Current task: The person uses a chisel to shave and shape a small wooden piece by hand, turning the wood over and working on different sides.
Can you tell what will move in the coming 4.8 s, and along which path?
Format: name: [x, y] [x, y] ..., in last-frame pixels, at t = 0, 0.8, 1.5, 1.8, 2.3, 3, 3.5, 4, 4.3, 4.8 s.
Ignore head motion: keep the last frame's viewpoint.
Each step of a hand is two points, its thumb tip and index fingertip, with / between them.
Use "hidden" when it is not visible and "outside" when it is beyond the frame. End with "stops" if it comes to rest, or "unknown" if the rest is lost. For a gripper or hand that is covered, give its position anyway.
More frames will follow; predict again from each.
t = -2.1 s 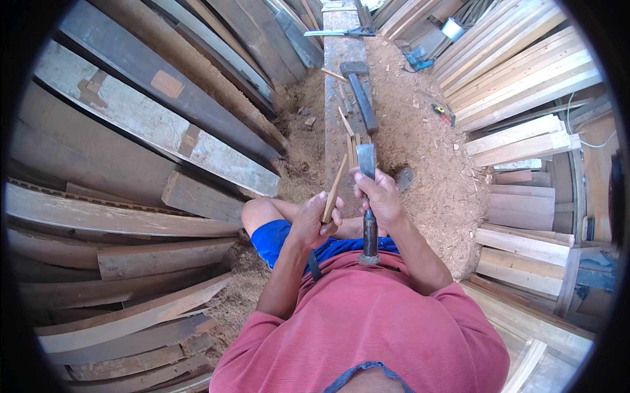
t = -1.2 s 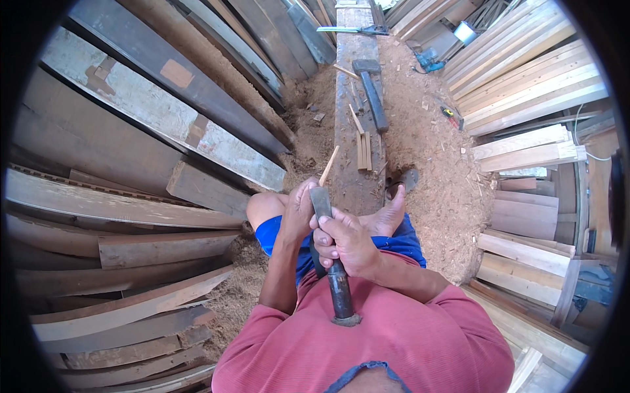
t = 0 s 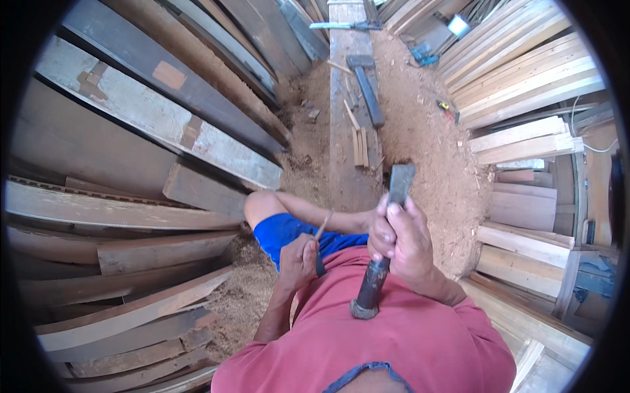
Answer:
dark-handled metal chisel: [385, 242] [412, 242] [368, 213] [350, 235] [400, 242] [333, 257] [378, 222] [357, 216] [337, 255] [372, 246]
tapered wooden peg: [319, 234] [313, 244] [339, 217] [327, 192] [315, 243] [325, 181] [327, 222] [331, 193] [328, 175] [337, 219]
left hand: [315, 246]/[318, 250] [311, 248]/[313, 250] [325, 219]/[340, 231] [318, 201]/[330, 210] [308, 234]/[318, 246] [309, 194]/[324, 197] [315, 225]/[328, 240] [317, 199]/[333, 213] [312, 190]/[326, 193] [321, 231]/[321, 231]
right hand: [396, 209]/[384, 214] [424, 202]/[415, 207] [355, 186]/[347, 189] [352, 189]/[341, 190] [409, 206]/[399, 208] [321, 220]/[313, 225] [377, 185]/[367, 182] [356, 175]/[346, 171] [328, 212]/[320, 215] [380, 208]/[369, 214]

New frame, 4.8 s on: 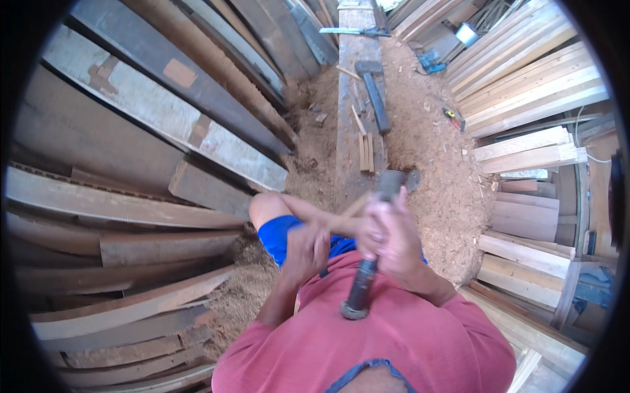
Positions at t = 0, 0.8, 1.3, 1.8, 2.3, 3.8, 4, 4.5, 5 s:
dark-handled metal chisel: [373, 246] [384, 208] [351, 250] [418, 228] [427, 203] [450, 235] [416, 240] [425, 273] [420, 259]
tapered wooden peg: [340, 218] [357, 201] [348, 164] [332, 225] [359, 205] [385, 218] [378, 177] [358, 96] [358, 96]
left hand: [323, 230]/[323, 230] [346, 206]/[360, 219] [330, 177]/[344, 189] [323, 229]/[335, 244] [352, 208]/[351, 203] [389, 222]/[386, 215] [372, 214]/[368, 208] [359, 173]/[350, 172] [359, 162]/[351, 161]
right hand: [382, 208]/[371, 215] [375, 178]/[369, 184] [350, 202]/[340, 205] [442, 185]/[430, 184] [414, 175]/[404, 178] [456, 208]/[454, 215] [415, 223]/[415, 227] [425, 248]/[425, 253] [418, 242]/[416, 247]

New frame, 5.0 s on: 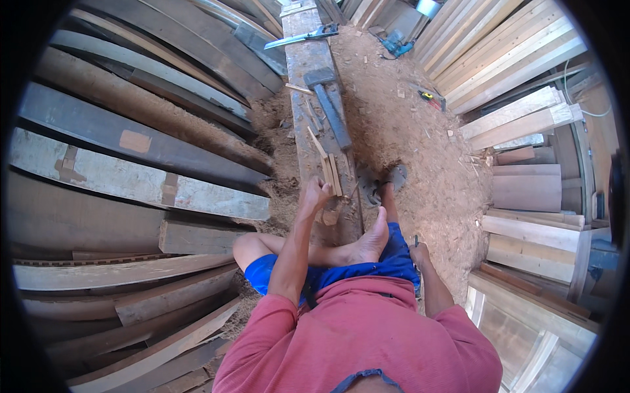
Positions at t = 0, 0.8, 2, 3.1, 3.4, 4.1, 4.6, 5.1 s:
dark-handled metal chisel: [417, 263] [423, 267] [353, 239] [331, 213] [337, 195] [326, 196] [322, 201] [309, 206]
flat wooden stick: [327, 175] [322, 176] [329, 223] [308, 220] [311, 225] [315, 227] stops
left hand: [331, 184]/[323, 185] [329, 193]/[326, 192] [326, 234]/[331, 223] [315, 222]/[314, 215] [318, 226]/[315, 217] [321, 226]/[316, 220] [325, 227]/[319, 222] [326, 230]/[324, 223]
right hand: [413, 247]/[411, 252] [420, 240]/[419, 245] [334, 222]/[328, 216] [332, 219]/[327, 202] [324, 199]/[334, 183] [309, 197]/[318, 185] [298, 200]/[308, 194] [289, 204]/[298, 198]

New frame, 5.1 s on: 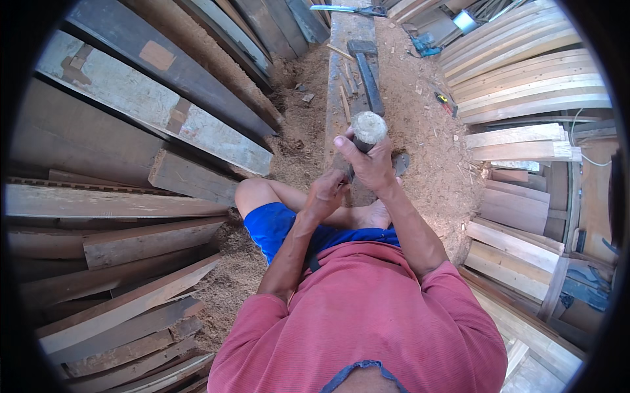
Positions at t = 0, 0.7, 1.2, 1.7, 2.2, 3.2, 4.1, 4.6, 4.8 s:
dark-handled metal chisel: [358, 146] [360, 155] [347, 160] [357, 160] [362, 153] [347, 167] [351, 163] [359, 148] [353, 148]
left hand: [346, 186]/[346, 178] [345, 185]/[347, 179] [345, 189]/[355, 178] [342, 180]/[347, 173] [338, 180]/[339, 177] [336, 178]/[346, 165] [334, 175]/[342, 161] stops
right hand: [339, 139]/[347, 137] [344, 155]/[348, 147] [340, 165]/[343, 153] [342, 161]/[350, 147] [336, 147]/[352, 137] [324, 171]/[334, 158] [323, 165]/[334, 150] [333, 144]/[344, 135] [329, 145]/[339, 136]

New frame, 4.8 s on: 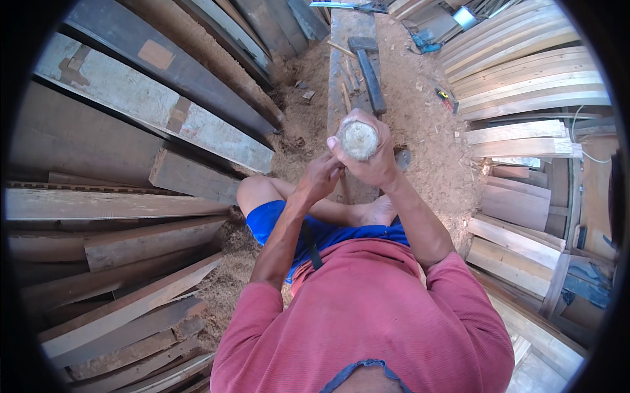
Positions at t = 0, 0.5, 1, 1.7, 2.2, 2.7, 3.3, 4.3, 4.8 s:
dark-handled metal chisel: [356, 145] [343, 153] [354, 142] [353, 145] [355, 145] [356, 143] [347, 141] [356, 163] [392, 149]
flat wooden stick: [341, 171] [341, 171] [341, 172] [340, 172] hidden hidden [333, 163] [318, 152] [328, 160]
left hand: [339, 170]/[343, 161] [337, 168]/[341, 158] [340, 171]/[343, 164] [341, 170]/[342, 163] [342, 168]/[347, 157] [341, 162]/[351, 145] [337, 165]/[340, 156] [319, 155]/[318, 141] [330, 167]/[330, 157]
right hand: [332, 142]/[342, 134] [321, 155]/[331, 141] [329, 140]/[341, 131] [328, 143]/[340, 134] [326, 148]/[339, 136] [326, 152]/[337, 135] [327, 142]/[337, 135] [340, 172]/[342, 158] [367, 136]/[379, 126]

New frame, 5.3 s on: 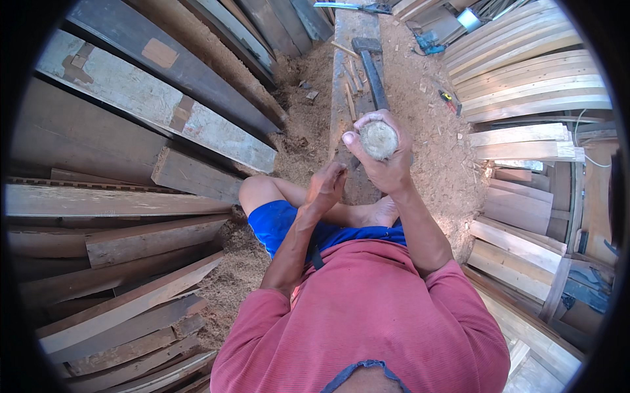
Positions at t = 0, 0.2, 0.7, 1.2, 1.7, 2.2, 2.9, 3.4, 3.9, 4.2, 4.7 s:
dark-handled metal chisel: [373, 146] [370, 148] [361, 152] [344, 161] [349, 158] [373, 152] [361, 219] [371, 167] [387, 185] [362, 212] [321, 255]
flat wooden stick: [342, 170] [342, 173] [343, 179] [340, 176] [336, 174] [333, 172] [323, 169] [343, 206] [324, 164] [321, 156] [310, 162]
left hand: [343, 177]/[343, 169] [345, 179]/[344, 173] [345, 182]/[345, 177] [350, 180]/[356, 166] [350, 175]/[355, 158] [332, 171]/[332, 159] [312, 151]/[318, 142] [351, 187]/[351, 184] [324, 173]/[334, 176] [307, 158]/[323, 168] [290, 173]/[307, 186]
right hand: [349, 137]/[359, 128] [346, 139]/[357, 129] [337, 146]/[349, 136] [319, 162]/[330, 151] [322, 159]/[332, 148] [348, 148]/[357, 137] [360, 222]/[354, 219] [362, 180]/[357, 167] [385, 186]/[380, 156] [363, 184]/[342, 173] [309, 221]/[301, 227]

